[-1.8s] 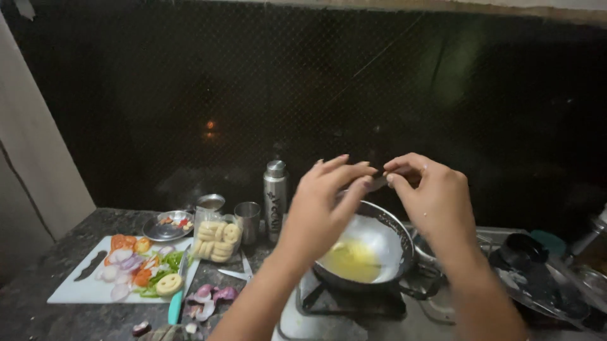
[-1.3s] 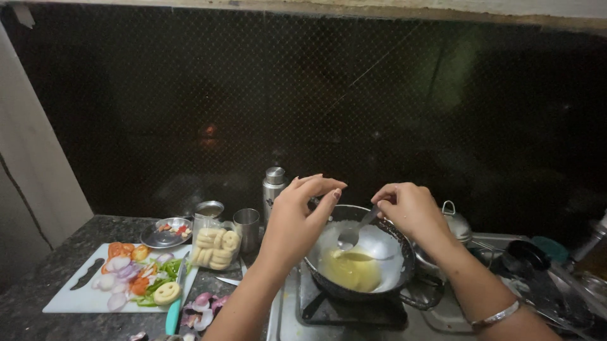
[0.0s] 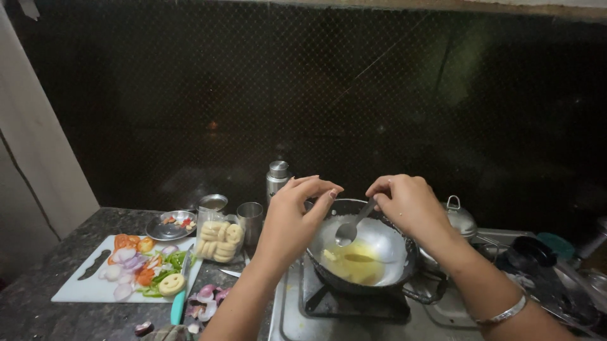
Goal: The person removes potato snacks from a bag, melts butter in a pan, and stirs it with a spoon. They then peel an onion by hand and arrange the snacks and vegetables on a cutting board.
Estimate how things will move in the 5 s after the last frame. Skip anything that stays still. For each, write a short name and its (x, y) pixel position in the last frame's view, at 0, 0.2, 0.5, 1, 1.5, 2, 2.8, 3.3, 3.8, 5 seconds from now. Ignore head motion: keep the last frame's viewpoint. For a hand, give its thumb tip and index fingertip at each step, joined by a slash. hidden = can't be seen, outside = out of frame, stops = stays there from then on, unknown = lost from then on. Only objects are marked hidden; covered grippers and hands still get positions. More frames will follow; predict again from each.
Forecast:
metal spoon: (355, 224) (354, 223) (354, 218) (353, 222) (350, 227) (351, 227) (350, 225) (353, 230) (355, 235) (356, 246)
small pale yellow food piece: (329, 255) (329, 255) (329, 255) (329, 255) (329, 255) (329, 255) (329, 255) (329, 255) (329, 255) (326, 268)
left hand: (333, 193)/(337, 188) (332, 192)/(336, 188) (331, 192)/(336, 189) (330, 194)/(335, 189) (331, 194)/(335, 191) (326, 194)/(332, 190) (326, 195)/(330, 191) (324, 197)/(329, 193) (324, 198)/(329, 194) (320, 199)/(326, 195)
right hand: (378, 196)/(369, 192) (375, 198)/(369, 193) (375, 195)/(367, 189) (371, 200)/(364, 195) (367, 205)/(367, 199) (373, 207)/(371, 202) (374, 201)/(365, 197) (376, 208)/(365, 204) (377, 214)/(368, 209) (385, 218)/(379, 221)

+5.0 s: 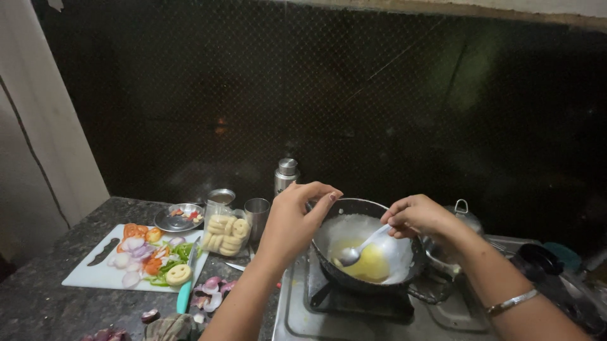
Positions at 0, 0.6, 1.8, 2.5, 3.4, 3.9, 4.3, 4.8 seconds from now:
metal spoon: (362, 246) (368, 224) (383, 220) (323, 200) (146, 253) (139, 269) (129, 269) (142, 261)
small pale yellow food piece: (338, 261) (339, 233) (352, 223) (290, 200) (121, 259) (116, 276) (105, 278) (109, 274)
left hand: (332, 196)/(337, 192) (331, 193)/(336, 190) (278, 189)/(287, 185) (188, 189)/(196, 179) (94, 231)/(102, 226) (101, 243)/(108, 241) (97, 244)/(105, 242) (133, 237)/(140, 235)
right hand: (392, 220)/(385, 222) (400, 204)/(394, 207) (431, 208)/(423, 208) (380, 187)/(373, 186) (196, 245)/(193, 243) (186, 258)/(182, 257) (178, 260)/(177, 258) (196, 247)/(199, 246)

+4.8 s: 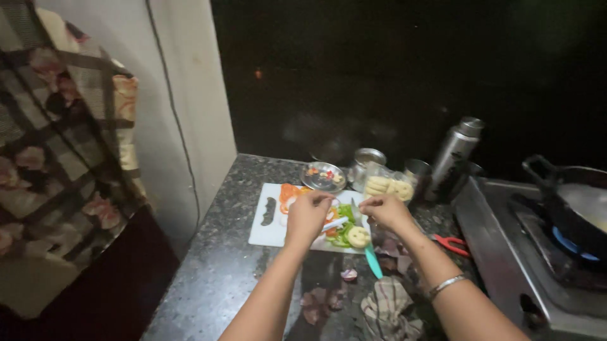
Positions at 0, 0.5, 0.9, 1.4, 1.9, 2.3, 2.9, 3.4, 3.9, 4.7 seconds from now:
small pale yellow food piece: (292, 238) (304, 237) stops
left hand: (328, 199)/(328, 197) (499, 257)/(492, 237) outside outside outside outside outside outside outside outside
right hand: (363, 210)/(362, 208) (491, 259)/(486, 247) outside outside outside outside outside outside outside outside

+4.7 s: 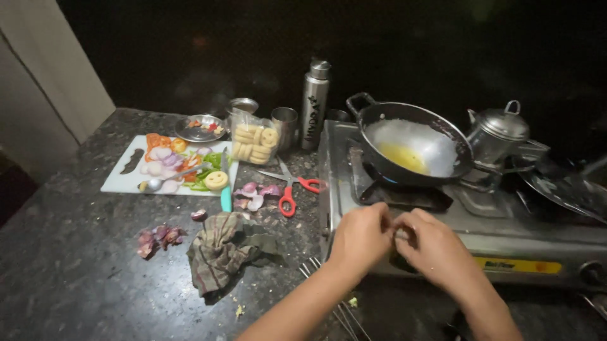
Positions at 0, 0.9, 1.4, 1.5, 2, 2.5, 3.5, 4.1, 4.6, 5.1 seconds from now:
smiley-face potato snack: (216, 180) (216, 180) hidden hidden hidden (224, 189) (208, 169) (200, 166) (189, 163) (190, 166)
left hand: (392, 226)/(384, 223) (161, 160)/(162, 152) (154, 184)/(153, 179) (154, 185)/(153, 180) (150, 181)/(152, 181) (163, 176)/(163, 172) (213, 174)/(213, 175) (204, 166)/(220, 177) (207, 174)/(218, 165) (203, 167)/(218, 176)
right hand: (398, 247)/(395, 229) (216, 145)/(217, 135) (183, 182)/(184, 172) (181, 181)/(183, 173) (207, 181)/(208, 176) (224, 179)/(226, 171) (230, 175)/(233, 176) (225, 179)/(226, 168) (224, 166)/(223, 163) (222, 179)/(225, 169)

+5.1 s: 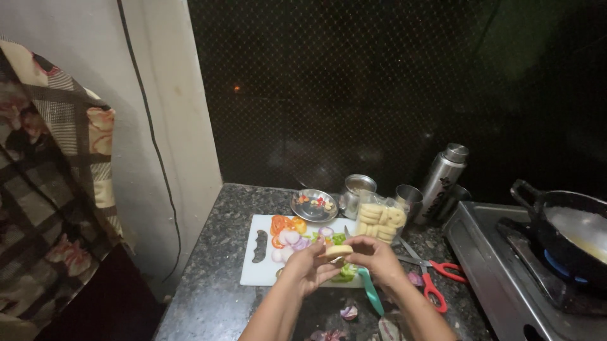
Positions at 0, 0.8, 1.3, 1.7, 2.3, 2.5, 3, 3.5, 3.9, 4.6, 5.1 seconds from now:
smiley-face potato snack: (339, 251) (337, 251) (360, 246) (360, 259) (356, 264) (356, 263) (361, 253) stops
left hand: (319, 239)/(329, 248) (327, 250)/(330, 233) (314, 247)/(316, 233) (315, 243)/(320, 235) (318, 242)/(321, 236) (318, 241)/(320, 236) (314, 244)/(317, 240) (306, 249)/(306, 245) (312, 270)/(310, 260) (331, 307)/(318, 299) (331, 305)/(318, 299)
right hand: (349, 257)/(346, 244) (349, 251)/(344, 245) (372, 247)/(367, 241) (370, 257)/(367, 253) (365, 261)/(364, 260) (365, 261)/(364, 263) (369, 258)/(368, 247) (369, 270)/(375, 258) (376, 277)/(376, 264) (361, 305)/(364, 304) (361, 303)/(365, 307)

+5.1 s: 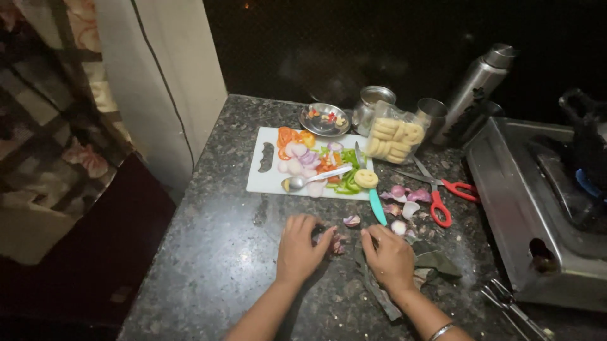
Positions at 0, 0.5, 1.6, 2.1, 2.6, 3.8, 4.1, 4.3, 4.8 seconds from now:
checked kitchen cloth: (398, 278) (398, 278) (398, 278) (398, 278) (398, 278) (401, 280) (401, 280) (406, 280) (410, 287)
left hand: (332, 232)/(319, 226) (335, 230)/(320, 225) (329, 229)/(325, 225) (328, 228)/(324, 224) (328, 228)/(324, 224) (388, 253)/(382, 238) (381, 261)/(382, 248) (375, 254)/(381, 251) (392, 254)/(397, 245)
right hand: (364, 232)/(368, 236) (363, 232)/(364, 231) (365, 235)/(376, 240) (370, 235)/(377, 236) (364, 230)/(374, 233) (391, 262)/(389, 243) (399, 252)/(397, 244) (404, 246)/(403, 236) (409, 239)/(405, 223)

